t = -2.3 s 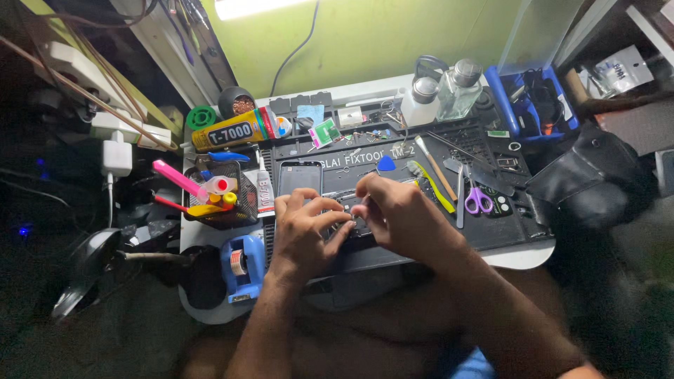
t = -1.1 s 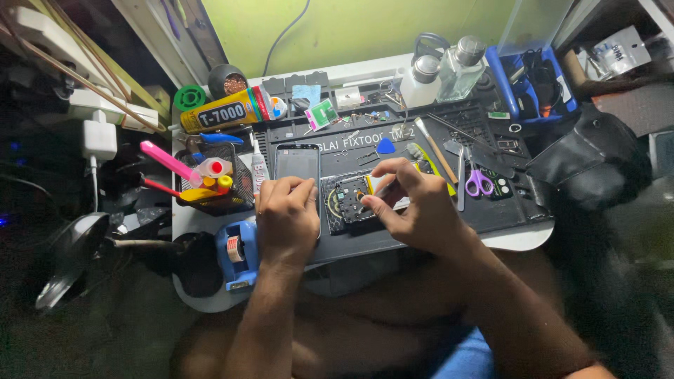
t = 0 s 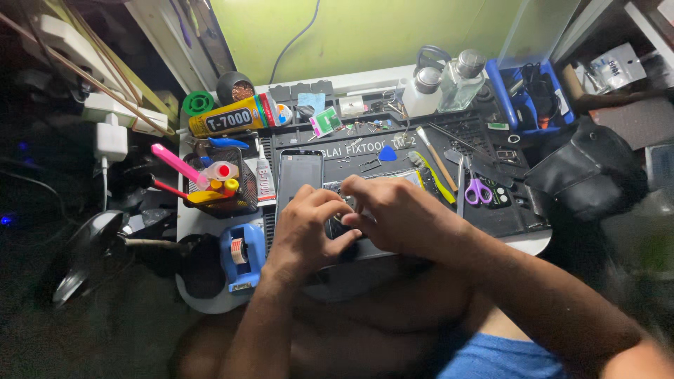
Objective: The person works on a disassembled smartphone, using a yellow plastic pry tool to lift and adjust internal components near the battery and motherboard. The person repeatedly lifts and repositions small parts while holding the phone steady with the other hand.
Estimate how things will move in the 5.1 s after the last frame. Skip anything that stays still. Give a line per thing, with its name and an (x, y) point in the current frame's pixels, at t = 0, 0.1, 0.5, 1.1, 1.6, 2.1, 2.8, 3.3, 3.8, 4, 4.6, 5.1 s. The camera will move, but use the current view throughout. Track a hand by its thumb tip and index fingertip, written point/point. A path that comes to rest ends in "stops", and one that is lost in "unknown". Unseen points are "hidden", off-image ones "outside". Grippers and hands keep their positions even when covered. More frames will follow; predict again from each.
black precision screwdriver: hidden hidden hidden hidden (384, 189) (380, 195) hidden hidden hidden hidden (372, 196) (390, 190)
left hand: (356, 233)/(348, 219) (354, 231)/(347, 218) (354, 227)/(349, 217) (354, 228)/(346, 219) (344, 210)/(340, 211) (315, 198)/(316, 188) (322, 202)/(324, 183) (362, 228)/(358, 210) (363, 227)/(359, 212) (363, 226)/(359, 213) (365, 226)/(365, 224) (343, 210)/(346, 204)
right hand: (346, 215)/(347, 200) (354, 213)/(353, 207) (346, 219)/(344, 203) (354, 210)/(352, 193) (375, 202)/(382, 184) (370, 209)/(371, 194) (360, 218)/(357, 206) (367, 209)/(366, 207) (364, 210)/(362, 195) (367, 209)/(365, 191) (366, 211)/(364, 194) (375, 203)/(384, 182)

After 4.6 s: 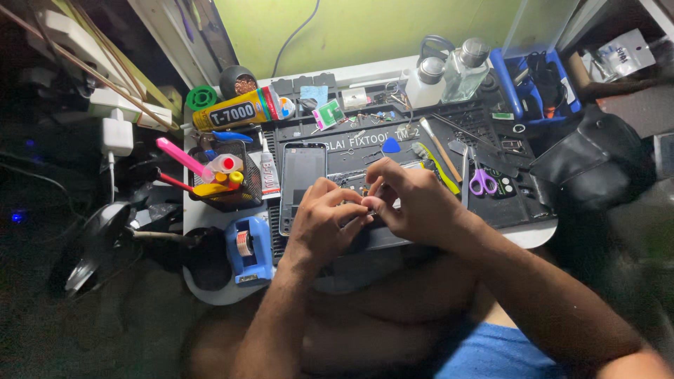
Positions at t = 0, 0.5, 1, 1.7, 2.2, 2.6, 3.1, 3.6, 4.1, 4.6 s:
black precision screwdriver: (375, 187) (393, 181) (389, 188) (386, 191) (415, 171) (442, 156) (390, 192) (393, 175) (372, 169) (364, 170)
left hand: (368, 218)/(368, 215) (346, 202)/(349, 196) (365, 223)/(361, 211) (367, 220)/(358, 212) (345, 194)/(341, 194) (314, 192)/(315, 178) (359, 224)/(342, 161) (361, 223)/(342, 164) (364, 223)/(342, 169) (365, 223)/(344, 173)
right hand: (369, 202)/(366, 185) (377, 194)/(386, 173) (376, 195)/(379, 177) (373, 201)/(373, 181) (396, 168)/(418, 133) (434, 172)/(433, 133) (388, 209)/(369, 183) (383, 178)/(371, 176) (354, 178)/(356, 175) (350, 175)/(352, 172)

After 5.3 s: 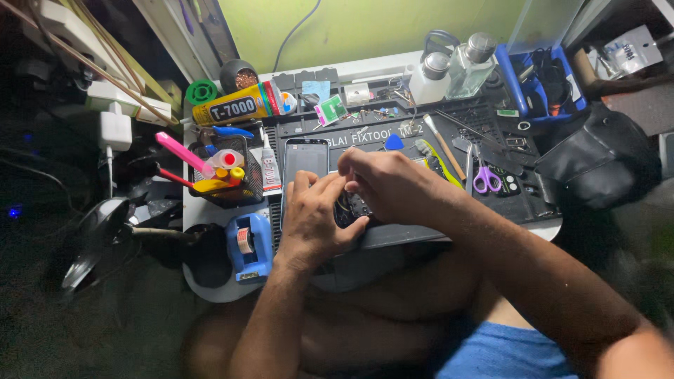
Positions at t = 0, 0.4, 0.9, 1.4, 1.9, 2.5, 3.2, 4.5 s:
black precision screwdriver: (351, 177) (355, 174) (359, 171) (360, 171) (400, 136) (380, 170) (378, 165) (410, 169)
black motherboard cover plate: (357, 201) (357, 201) (357, 201) (357, 201) (357, 201) (363, 194) (360, 187) (307, 164)
left hand: (372, 220)/(351, 184) (370, 222)/(354, 185) (371, 220)/(352, 187) (369, 221)/(354, 185) (326, 177)/(327, 172) (353, 195)/(334, 164) (366, 220)/(351, 166) (331, 165)/(280, 140)
right hand: (346, 178)/(347, 175) (355, 180)/(355, 168) (349, 182)/(352, 160) (351, 183)/(350, 161) (386, 130)/(401, 96) (368, 207)/(366, 173) (362, 190)/(366, 168) (393, 205)/(391, 163)

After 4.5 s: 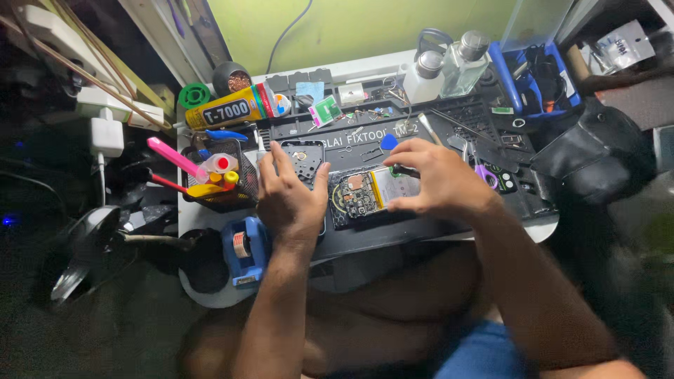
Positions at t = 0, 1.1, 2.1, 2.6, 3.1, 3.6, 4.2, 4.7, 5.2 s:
opened smartphone with exposed battery: (381, 192) (381, 173) (371, 194) (375, 201) (375, 208) (375, 205) (377, 205) (375, 203) (380, 208)
black precision screwdriver: (405, 171) hidden (437, 155) (450, 147) stops
left hand: (326, 167)/(275, 143) (350, 177)/(317, 149) (375, 182)/(359, 169) (379, 197)/(346, 144) (371, 187)/(356, 154) (378, 197)/(353, 149) (376, 199)/(349, 148) (377, 200)/(351, 149) (374, 192)/(358, 150)
right hand: (390, 206)/(387, 165) (379, 203)/(398, 162) (412, 150)/(411, 142) (381, 179)/(382, 173) (376, 186)/(379, 182) (382, 178)/(385, 175) (401, 169)/(391, 172) (380, 179)/(379, 177) (377, 183)/(381, 182)

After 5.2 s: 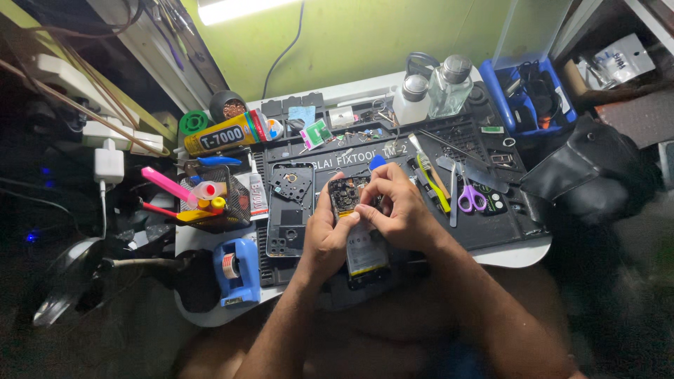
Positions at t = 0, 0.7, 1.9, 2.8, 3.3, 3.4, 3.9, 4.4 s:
right hand: (358, 206)/(363, 204) (354, 213)/(357, 203) (355, 213)/(363, 208) (359, 217)/(355, 203) (354, 219)/(355, 211) (353, 218)/(354, 214) (354, 219)/(357, 211) (354, 203)/(361, 169)

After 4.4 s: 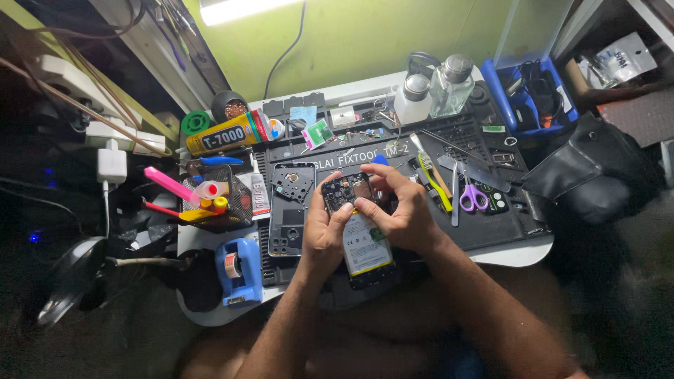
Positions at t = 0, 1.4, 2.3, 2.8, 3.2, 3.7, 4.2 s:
left hand: (350, 208)/(340, 177) (360, 227)/(321, 177) (358, 215)/(336, 181) stops
right hand: (356, 203)/(362, 169) (368, 192)/(358, 176) (366, 201)/(360, 180) (369, 206)/(361, 181) stops

